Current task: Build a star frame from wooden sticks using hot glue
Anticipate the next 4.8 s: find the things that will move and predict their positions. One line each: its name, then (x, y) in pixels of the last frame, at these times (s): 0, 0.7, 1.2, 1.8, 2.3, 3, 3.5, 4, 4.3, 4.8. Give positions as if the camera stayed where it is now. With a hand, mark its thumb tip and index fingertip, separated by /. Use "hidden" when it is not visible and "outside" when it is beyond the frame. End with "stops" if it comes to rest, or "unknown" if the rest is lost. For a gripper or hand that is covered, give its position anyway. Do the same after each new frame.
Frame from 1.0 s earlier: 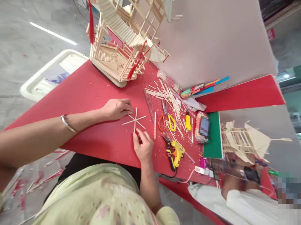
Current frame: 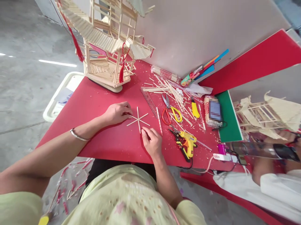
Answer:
left hand: (132, 115)/(132, 115) (133, 115)/(131, 115) (133, 115)/(131, 115) (133, 115)/(131, 116) (132, 114)/(130, 115) (132, 119)/(127, 120) (132, 124)/(127, 125) (132, 126)/(127, 128) stops
right hand: (143, 131)/(141, 128) (144, 131)/(142, 127) (143, 130)/(142, 128) (143, 130)/(141, 128) (144, 130)/(141, 128) (145, 130)/(144, 127) (147, 128)/(146, 125) (146, 124)/(145, 122) (141, 129)/(141, 127) (139, 129)/(139, 127)

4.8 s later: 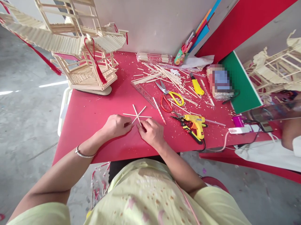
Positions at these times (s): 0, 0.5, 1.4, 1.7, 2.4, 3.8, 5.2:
left hand: (132, 124)/(125, 128) (131, 123)/(125, 127) (131, 124)/(124, 127) (130, 124)/(125, 126) (129, 124)/(124, 126) (132, 117)/(136, 114) (130, 118)/(135, 115)

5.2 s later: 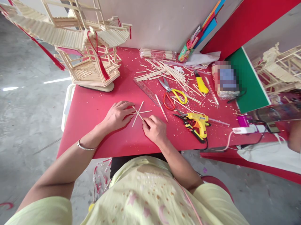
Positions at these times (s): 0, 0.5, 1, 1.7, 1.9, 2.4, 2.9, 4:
left hand: (133, 115)/(137, 112) (132, 113)/(134, 112) (134, 114)/(137, 113) (133, 115)/(138, 113) (133, 115)/(138, 112) (131, 108)/(137, 106) (129, 109)/(136, 106) (132, 113)/(136, 110)

